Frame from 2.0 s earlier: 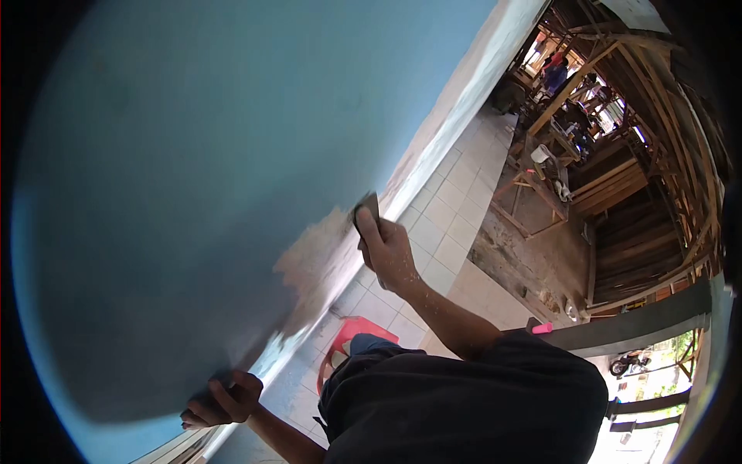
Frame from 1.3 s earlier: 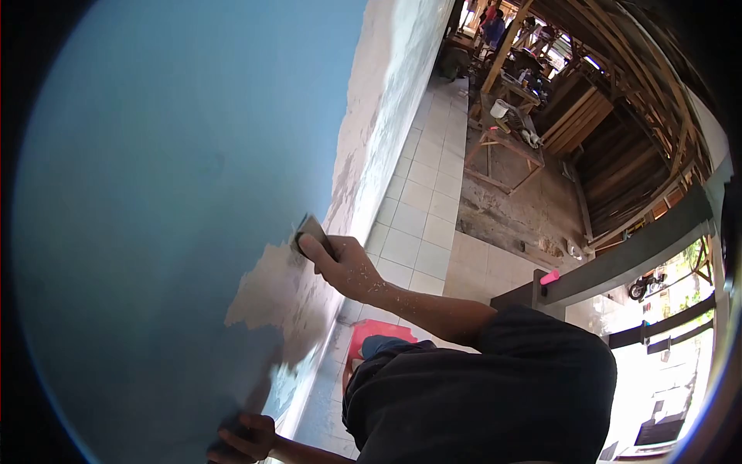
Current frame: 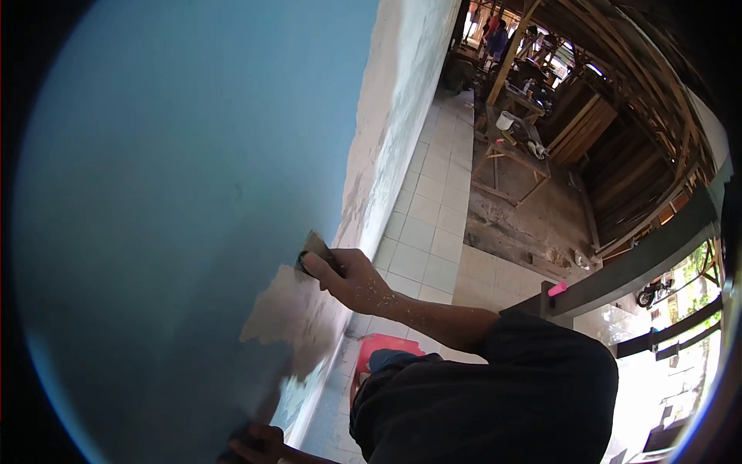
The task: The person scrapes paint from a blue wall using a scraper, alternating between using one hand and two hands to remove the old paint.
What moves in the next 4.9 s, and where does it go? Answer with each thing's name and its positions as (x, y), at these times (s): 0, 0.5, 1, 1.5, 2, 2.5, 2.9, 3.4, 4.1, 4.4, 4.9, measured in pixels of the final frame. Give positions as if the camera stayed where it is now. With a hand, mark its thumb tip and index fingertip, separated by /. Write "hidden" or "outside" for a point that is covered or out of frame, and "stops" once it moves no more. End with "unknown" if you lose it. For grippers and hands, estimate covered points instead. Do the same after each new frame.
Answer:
right hand: (309, 263)/(316, 282) (308, 279)/(316, 294) (307, 266)/(322, 289) (307, 260)/(325, 288) (308, 262)/(325, 288) (309, 268)/(325, 294) (302, 254)/(321, 284) (304, 266)/(325, 292) (307, 266)/(322, 292) (312, 262)/(330, 289) (314, 257)/(333, 283)

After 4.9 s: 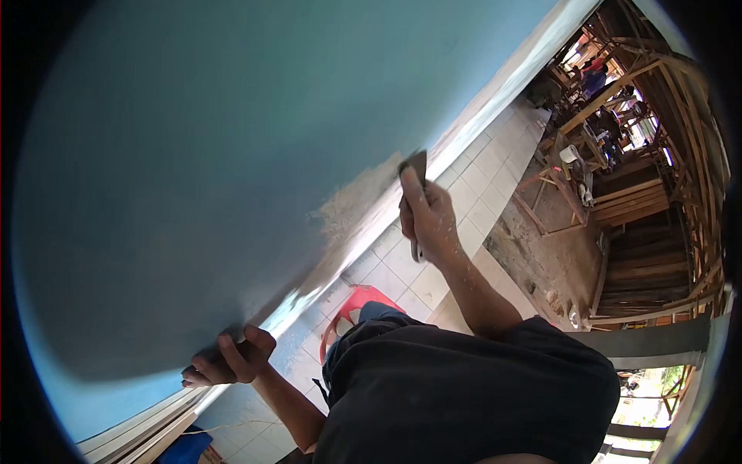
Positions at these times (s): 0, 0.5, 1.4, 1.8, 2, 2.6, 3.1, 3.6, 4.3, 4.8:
metal paint scraper: (416, 174) (428, 152) (426, 154) (418, 169) (423, 158) (420, 158) (415, 176) (416, 175) (424, 158) (421, 166)
right hand: (408, 172)/(409, 207) (421, 156)/(419, 197) (415, 158)/(412, 196) (408, 162)/(408, 203) (414, 154)/(414, 197) (406, 162)/(399, 195) (406, 171)/(400, 203) (409, 170)/(407, 202) (415, 154)/(409, 191) (413, 155)/(413, 196)

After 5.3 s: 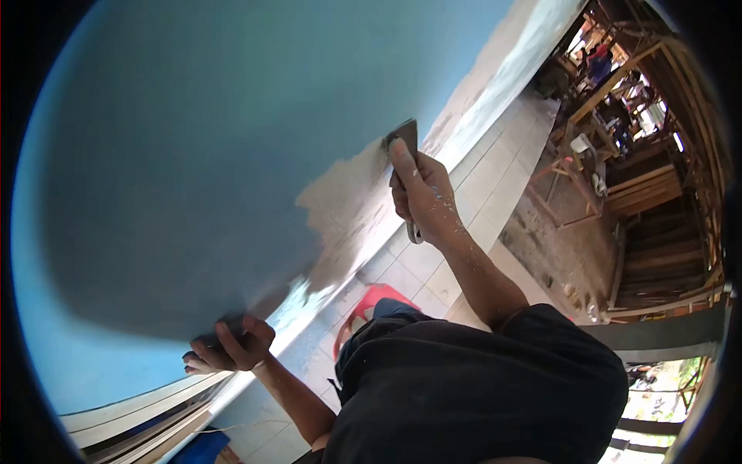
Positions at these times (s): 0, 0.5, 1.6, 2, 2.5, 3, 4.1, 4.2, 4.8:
metal paint scraper: (406, 146) hidden (409, 200) (396, 180) (393, 183) (397, 184) (397, 189) (398, 179) (398, 175)
left hand: (245, 319)/(214, 324) (294, 313)/(243, 324) (439, 128)/(452, 102) (391, 41)/(375, 9) (353, 105)/(353, 65) (346, 108)/(342, 71) (292, 288)/(256, 298) stops
right hand: (400, 142)/(402, 184) (459, 336)/(459, 319) (415, 206)/(411, 226) (399, 192)/(393, 207) (390, 189)/(385, 206) (394, 185)/(388, 208) (390, 185)/(390, 207) (392, 181)/(392, 205) (394, 178)/(394, 202)

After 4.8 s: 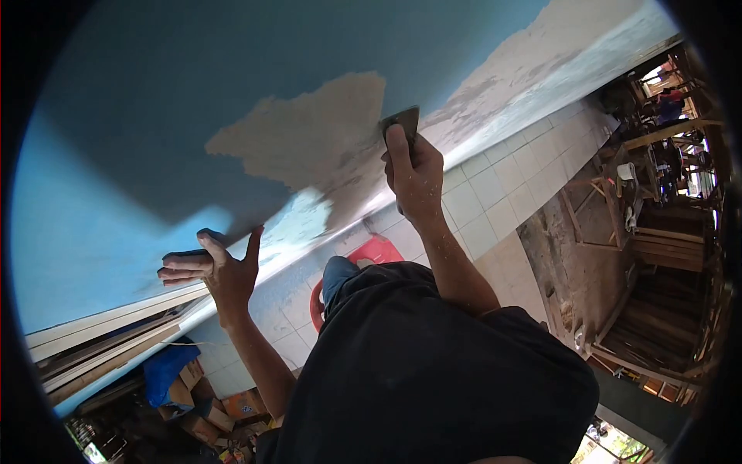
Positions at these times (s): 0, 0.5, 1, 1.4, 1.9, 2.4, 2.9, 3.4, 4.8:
metal paint scraper: (402, 132) (405, 142) (407, 144) (413, 135) (412, 141) (417, 131) (420, 123) stops
right hand: (395, 135)/(391, 163) (397, 134)/(388, 162) (396, 139)/(390, 163) (404, 127)/(400, 157) (403, 131)/(401, 159) (407, 124)/(400, 156) (410, 114)/(407, 146) (411, 111)/(408, 143) (412, 118)/(410, 151)

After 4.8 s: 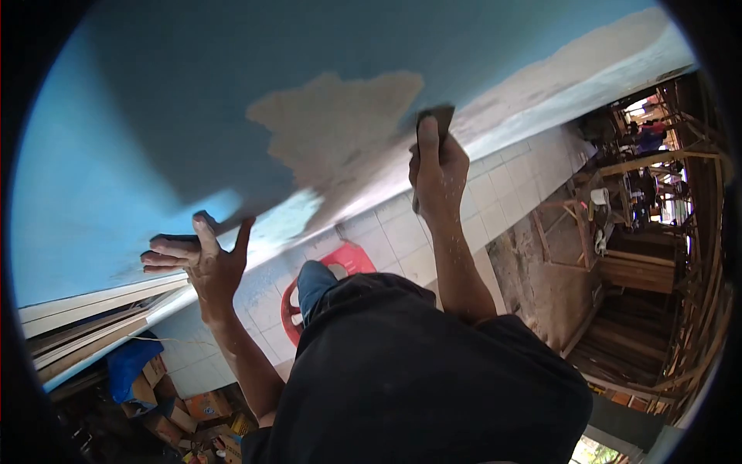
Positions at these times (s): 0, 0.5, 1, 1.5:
metal paint scraper: (435, 130) (415, 149) (415, 144) (421, 136)
right hand: (427, 125)/(419, 157) (410, 139)/(397, 163) (407, 139)/(398, 165) (414, 134)/(402, 162)

